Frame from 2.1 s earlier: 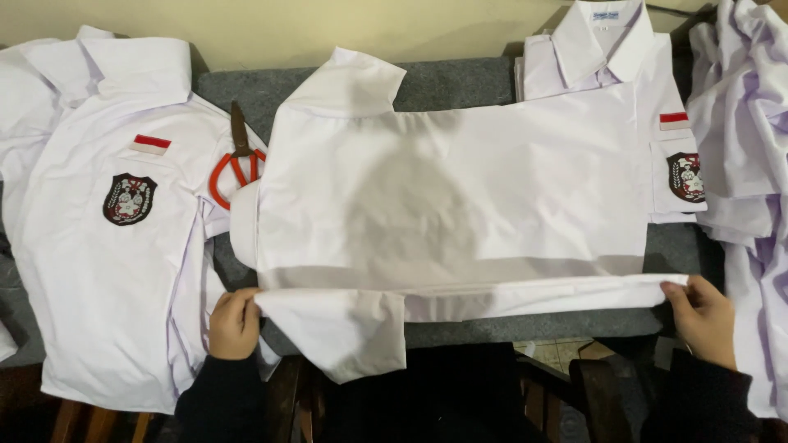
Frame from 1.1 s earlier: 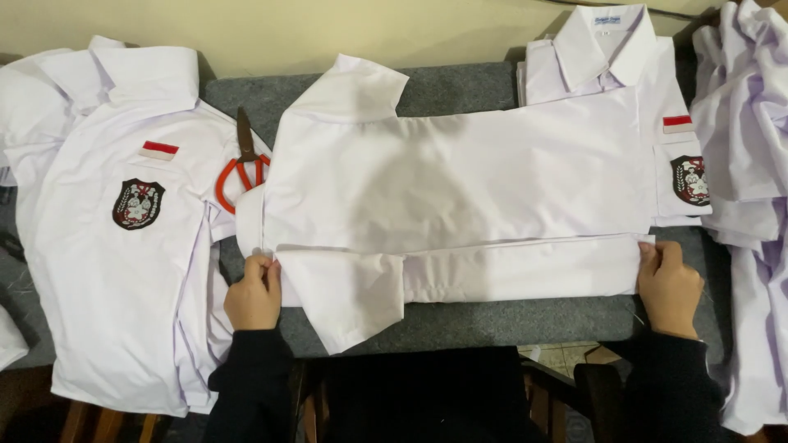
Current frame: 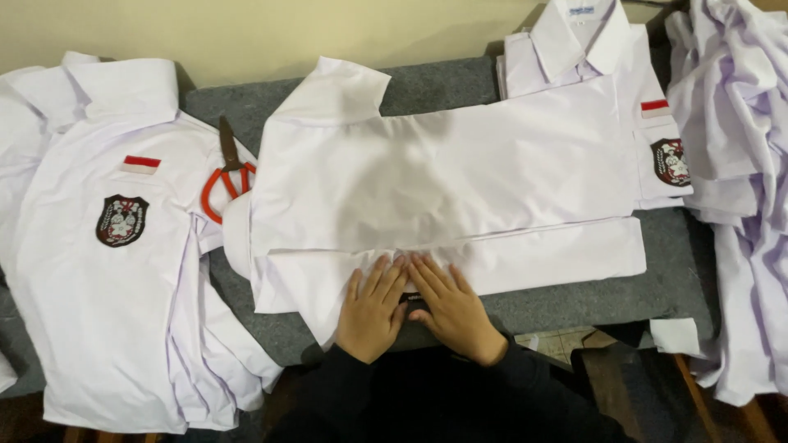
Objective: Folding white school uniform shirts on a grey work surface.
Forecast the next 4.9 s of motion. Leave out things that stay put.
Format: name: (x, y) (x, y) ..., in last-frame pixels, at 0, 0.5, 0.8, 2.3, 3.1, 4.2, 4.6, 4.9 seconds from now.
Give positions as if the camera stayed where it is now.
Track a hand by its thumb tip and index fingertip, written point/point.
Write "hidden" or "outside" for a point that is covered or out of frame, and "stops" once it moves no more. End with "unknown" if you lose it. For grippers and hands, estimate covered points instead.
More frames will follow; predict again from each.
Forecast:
white short-sleeved uniform shirt: (437, 203) (436, 206) (429, 210) (435, 205) (435, 221) stops
left hand: (407, 303)/(407, 268) (404, 306)/(407, 269) (312, 305)/(330, 281) (258, 296)/(248, 297) (248, 300)/(238, 313) (274, 278)/(262, 287) (277, 271)/(263, 278) (278, 274)/(260, 266)
right hand: (404, 319)/(408, 265) (581, 253)/(600, 221) (574, 256)/(591, 224) (635, 271)/(638, 267) (648, 273)/(664, 275) (622, 245)/(635, 247) (620, 242)/(635, 249) (612, 241)/(636, 243)

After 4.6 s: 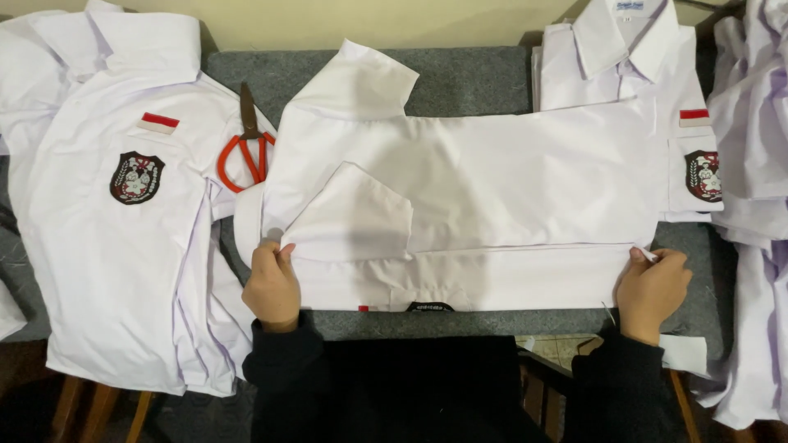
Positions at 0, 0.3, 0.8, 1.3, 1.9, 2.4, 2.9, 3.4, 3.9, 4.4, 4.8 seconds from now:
left hand: (290, 243)/(276, 249) (292, 247)/(275, 236) (399, 291)/(402, 268) (400, 300)/(404, 256) (392, 298)/(399, 257) (394, 297)/(393, 260) (411, 249)/(406, 254) (402, 274)/(417, 261) (382, 258)/(401, 234) (378, 259)/(401, 237) (317, 262)/(351, 252)
right hand: (640, 251)/(655, 259) (633, 249)/(658, 254) (401, 335)/(407, 276) (398, 309)/(411, 260) (537, 275)/(552, 242) (590, 270)/(620, 245) (424, 268)/(421, 260) (461, 266)/(456, 235) (518, 245)/(468, 236) (701, 267)/(642, 245) (704, 264)/(643, 243)

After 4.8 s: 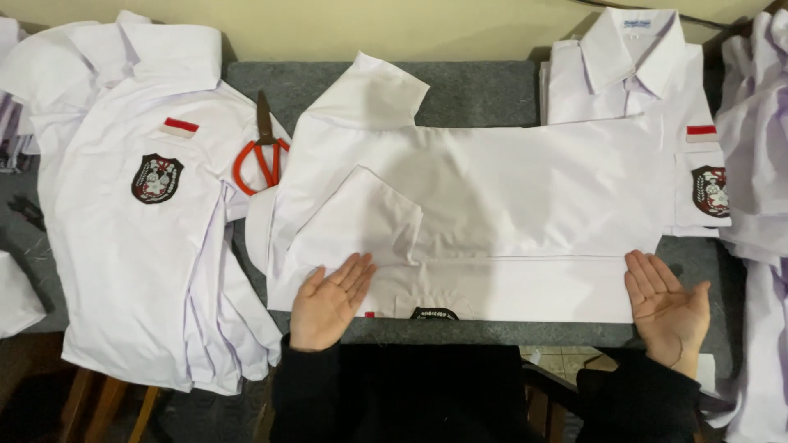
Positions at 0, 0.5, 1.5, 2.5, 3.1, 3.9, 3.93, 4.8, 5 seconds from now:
left hand: (324, 266)/(357, 257) (259, 277)/(279, 258) (267, 258)/(275, 251) (342, 201)/(325, 171) (335, 178)/(327, 167) (374, 215)/(368, 177) (375, 214)/(369, 176) (317, 271)/(316, 270) (314, 285)/(313, 288)
right hand: (711, 280)/(649, 258) (713, 280)/(652, 260) (572, 246)/(567, 229) (407, 228)/(422, 202) (411, 217)/(415, 213) (409, 215)/(420, 206) (408, 213)/(419, 205) (387, 293)/(379, 295) (386, 300)/(379, 301)

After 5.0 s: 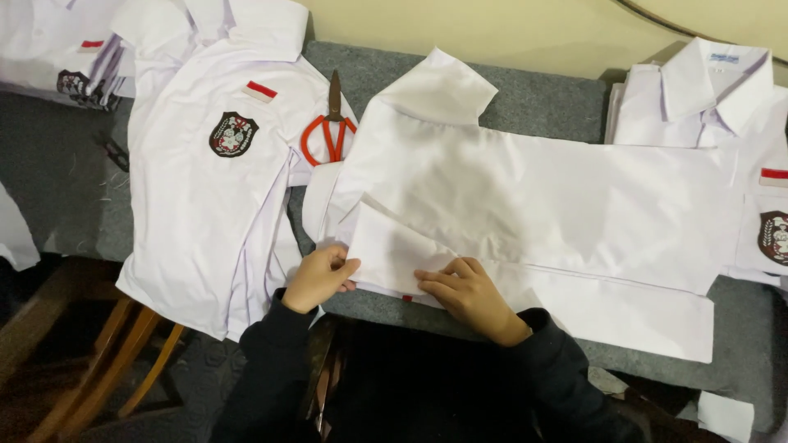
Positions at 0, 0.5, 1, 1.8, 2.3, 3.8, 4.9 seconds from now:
left hand: (358, 262)/(354, 265) (360, 203)/(351, 197) (368, 199)/(352, 179) (356, 205)/(346, 197) (358, 212)/(352, 199) (326, 228)/(324, 225) (396, 244)/(393, 219)
right hand: (429, 286)/(421, 287) (462, 246)/(456, 239) (442, 246)/(448, 246) (426, 258)/(433, 246) (413, 272)/(412, 243) (397, 276)/(408, 238) (400, 279)/(410, 239)

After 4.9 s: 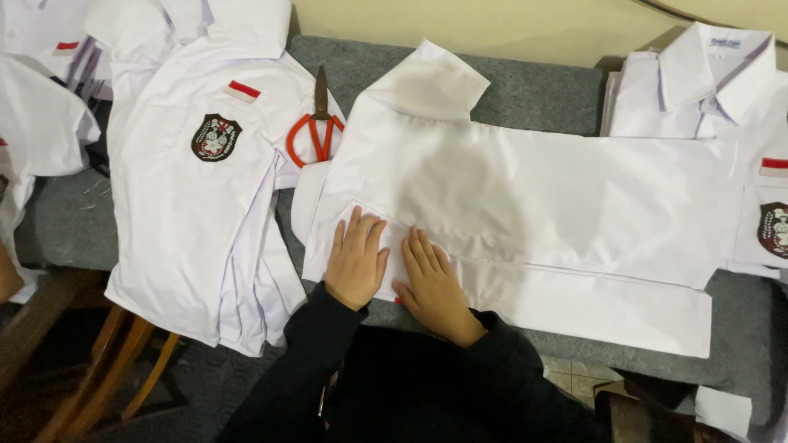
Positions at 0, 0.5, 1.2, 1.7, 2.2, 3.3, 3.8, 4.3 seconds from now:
white short-sleeved uniform shirt: (505, 224) (500, 223) (499, 225) (500, 229) (498, 228) (500, 245) stops
left hand: (387, 246)/(384, 221) (387, 249)/(380, 214) (385, 251)/(380, 215) (385, 253)/(379, 216) (373, 248)/(367, 205) (301, 258)/(293, 269) (298, 186)/(294, 193) (361, 120)/(344, 136)
right hand: (392, 281)/(402, 241) (446, 280)/(442, 260) (451, 285)/(451, 255) (679, 301)/(648, 278) (726, 316)/(716, 297) (700, 348)/(719, 388) (756, 257)/(767, 256) (741, 155)/(726, 185)

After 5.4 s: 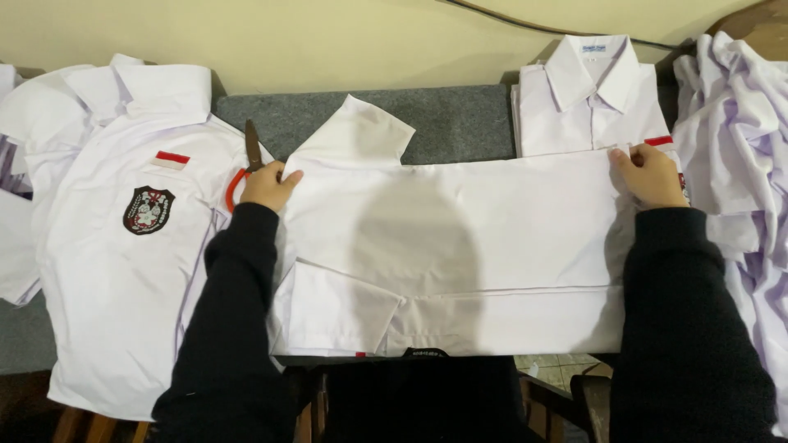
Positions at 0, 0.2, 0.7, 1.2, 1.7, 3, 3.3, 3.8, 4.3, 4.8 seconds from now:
white short-sleeved uniform shirt: (449, 257) (448, 257) (452, 256) (446, 258) (449, 286) (450, 286) (447, 288) (448, 287) (449, 289) (459, 283)
left hand: (299, 172)/(284, 183) (293, 178)/(283, 180) (286, 181)/(280, 186) (280, 211)/(274, 206) (276, 263)/(268, 262) (282, 228)/(274, 213) (387, 266)/(381, 227) (386, 267)/(378, 229) (385, 267)/(378, 229) (337, 214)/(347, 200)
right hand: (616, 150)/(626, 170) (620, 164)/(636, 160) (627, 168)/(636, 175) (655, 206)/(652, 204) (654, 267)/(631, 259) (605, 217)/(628, 207) (436, 273)/(445, 227) (527, 257)/(537, 215) (571, 233)/(610, 203) (582, 237)/(624, 204)

